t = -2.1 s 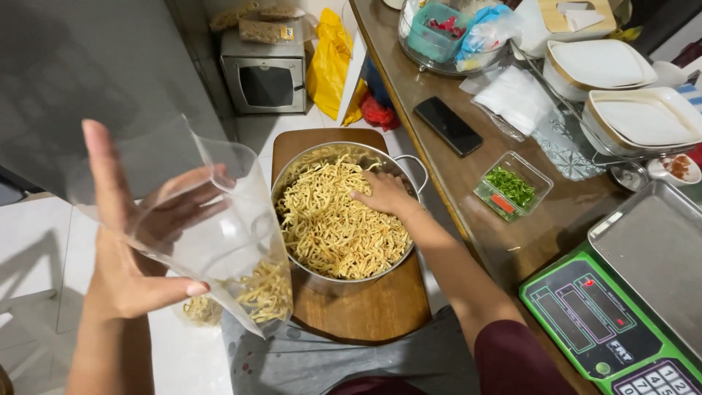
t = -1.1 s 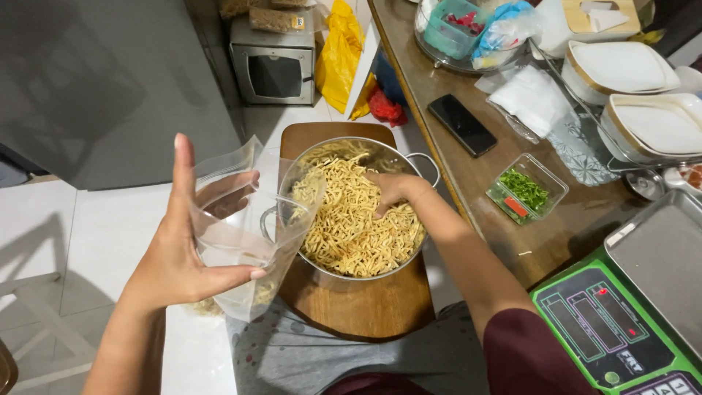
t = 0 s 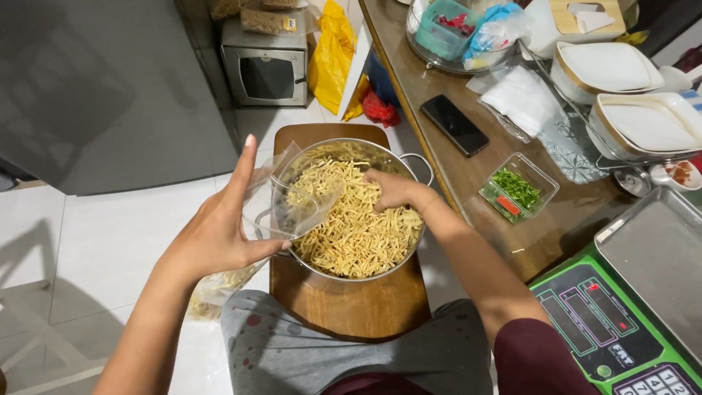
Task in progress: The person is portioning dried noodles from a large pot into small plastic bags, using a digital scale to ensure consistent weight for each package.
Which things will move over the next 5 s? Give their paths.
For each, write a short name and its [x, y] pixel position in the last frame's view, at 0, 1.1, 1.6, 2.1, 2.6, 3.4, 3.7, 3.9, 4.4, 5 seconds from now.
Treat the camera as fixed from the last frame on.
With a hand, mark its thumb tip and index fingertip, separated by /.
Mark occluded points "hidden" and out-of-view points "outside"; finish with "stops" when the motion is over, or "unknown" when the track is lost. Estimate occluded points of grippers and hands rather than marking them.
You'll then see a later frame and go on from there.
clear plastic bag: [280, 219] [309, 224] [328, 220] [325, 216] [321, 217] [313, 224] [310, 226] [308, 222] [288, 246] [244, 293]
handful of dried noodles: hidden [379, 142] [372, 140] [365, 158] [344, 177] hidden hidden hidden hidden hidden
left hand: [285, 248]/[250, 138] [323, 249]/[324, 156] [336, 242]/[330, 148] [336, 232]/[327, 140] [335, 233]/[328, 143] [344, 227]/[309, 114] [336, 219]/[279, 106] [342, 223]/[291, 110] [304, 251]/[198, 133] [257, 321]/[108, 216]
right hand: [377, 214]/[363, 182] [380, 152]/[384, 123] [369, 136]/[388, 121] [358, 165]/[376, 147] [361, 183]/[356, 159] [364, 128]/[353, 121] [391, 128]/[378, 114] [378, 145]/[368, 126] [388, 137]/[375, 117] [363, 190]/[373, 175]

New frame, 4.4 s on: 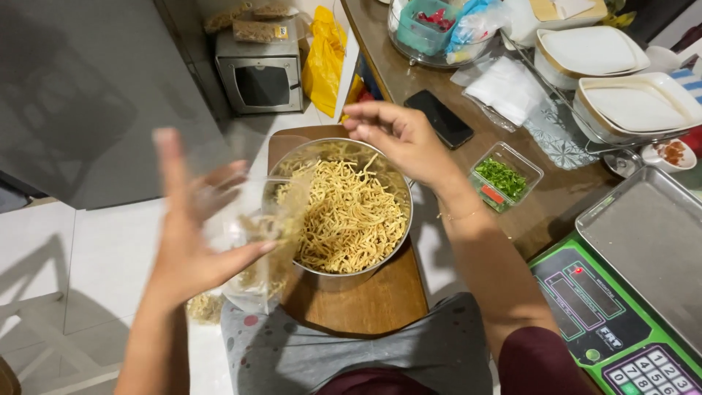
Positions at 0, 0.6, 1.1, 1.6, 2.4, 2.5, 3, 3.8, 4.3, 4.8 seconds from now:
clear plastic bag: [258, 239] [217, 285] [240, 278] [229, 279] [229, 271] [230, 269] [242, 259] [278, 245] [285, 239] [300, 234]
handful of dried noodles: hidden hidden hidden hidden hidden hidden hidden [340, 139] [318, 181] [320, 192]
left hand: [276, 244]/[161, 135] [233, 312]/[82, 216] [256, 307]/[141, 221] [247, 307]/[134, 223] [248, 296]/[150, 211] [250, 292]/[154, 209] [259, 275]/[190, 193] [296, 269]/[251, 176] [312, 255]/[263, 167] [319, 253]/[278, 160]
right hand: [358, 132]/[344, 113] [350, 188]/[361, 172] [309, 205]/[322, 168] [326, 213]/[309, 178] [340, 220]/[314, 194] [338, 222]/[314, 194] [335, 218]/[322, 207] [336, 171]/[329, 138] [321, 201]/[297, 163] [340, 195]/[330, 155]

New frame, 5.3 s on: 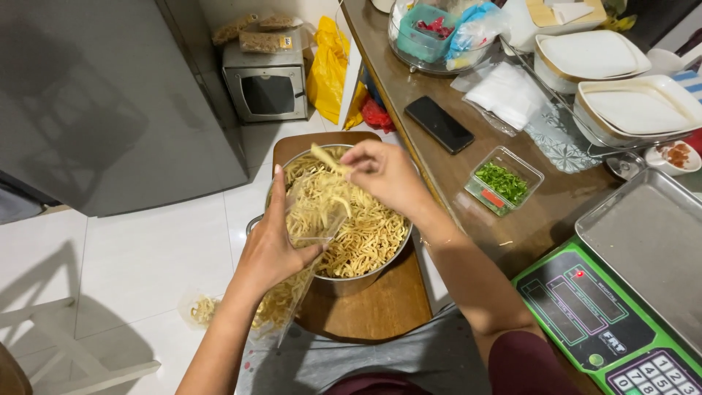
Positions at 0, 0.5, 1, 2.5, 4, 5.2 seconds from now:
clear plastic bag: [303, 239] [304, 240] [308, 239] [294, 309] [339, 310] [340, 308]
left hand: [325, 255]/[280, 165] [327, 250]/[280, 158] [330, 258]/[284, 168] [317, 348]/[262, 274] [328, 315]/[340, 272] [330, 314]/[339, 270]
right hand: [348, 181]/[343, 161] [338, 179]/[343, 173] [355, 188]/[350, 175] [320, 313]/[312, 307] [382, 253]/[353, 222] [371, 231]/[362, 226]

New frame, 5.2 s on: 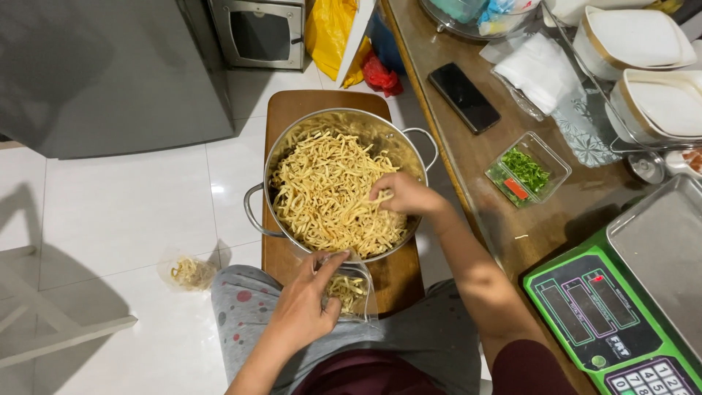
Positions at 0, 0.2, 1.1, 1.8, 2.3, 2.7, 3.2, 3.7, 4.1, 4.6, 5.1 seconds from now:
handful of dried noodles: [382, 201] [385, 185] [384, 189] [347, 276] [356, 278] [360, 283] [347, 292] hidden hidden hidden hidden
left hand: [335, 298]/[347, 251] [335, 299]/[348, 251] [358, 316]/[345, 245] [364, 316]/[348, 264] stops
right hand: [379, 209]/[369, 202] [383, 190]/[375, 184] [384, 190]/[380, 175] [360, 279]/[357, 263] [367, 287]/[364, 274] [376, 298]/[361, 284] [377, 299]/[360, 286] [373, 222]/[345, 195] [380, 229]/[346, 217] [385, 228]/[356, 214] [386, 229]/[360, 213]

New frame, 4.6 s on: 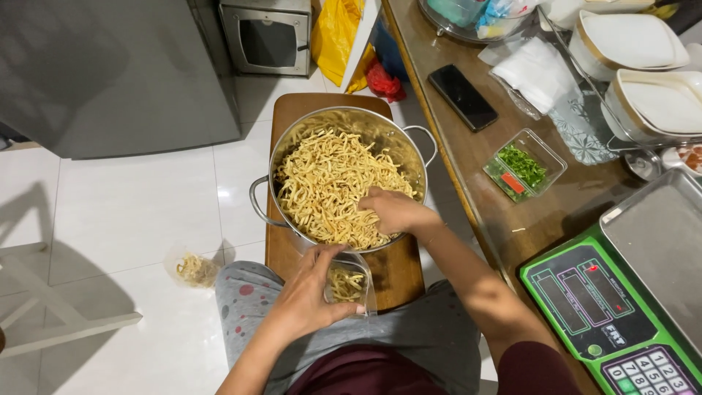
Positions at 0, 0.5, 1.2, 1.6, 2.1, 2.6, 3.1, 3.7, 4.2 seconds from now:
handful of dried noodles: hidden [372, 214] [396, 169] [398, 159] [380, 226] [369, 265] [352, 275] hidden hidden
left hand: [364, 312]/[346, 246] [364, 309]/[347, 246] [367, 304]/[348, 243] [368, 305]/[348, 242] [370, 310]/[347, 239] [369, 310]/[347, 245] [368, 311]/[348, 246] [335, 294]/[347, 246] [331, 302]/[349, 259]
right hand: [386, 223]/[357, 210] [387, 224]/[362, 210] [390, 188]/[382, 173] [388, 180]/[383, 163] [388, 239]/[376, 226] [361, 281]/[361, 265] [363, 296]/[355, 266] [361, 301]/[362, 297] [378, 294]/[361, 268]

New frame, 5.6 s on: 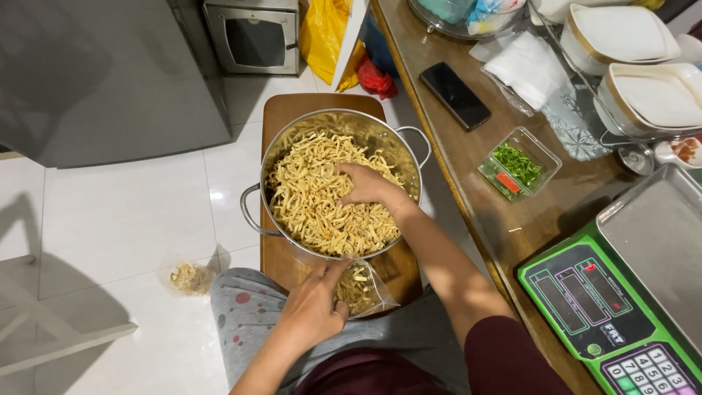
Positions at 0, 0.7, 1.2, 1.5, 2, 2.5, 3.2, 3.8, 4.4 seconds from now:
handful of dried noodles: hidden [348, 179] [367, 156] [373, 170] [371, 191] [355, 266] [363, 283] stops
left hand: [343, 306]/[350, 254] [340, 306]/[349, 255] [344, 306]/[350, 253] [348, 307]/[351, 255] [369, 316]/[352, 253] [371, 314]/[348, 266] [359, 305]/[356, 262] [358, 306]/[346, 259] [356, 301]/[350, 269]
right hand: [339, 206]/[332, 169] [349, 196]/[338, 173] [363, 169]/[353, 147] [371, 186]/[359, 165] [367, 204]/[354, 183] [365, 277]/[357, 254] [366, 306]/[368, 281] [383, 290]/[371, 284] [392, 287]/[371, 274]

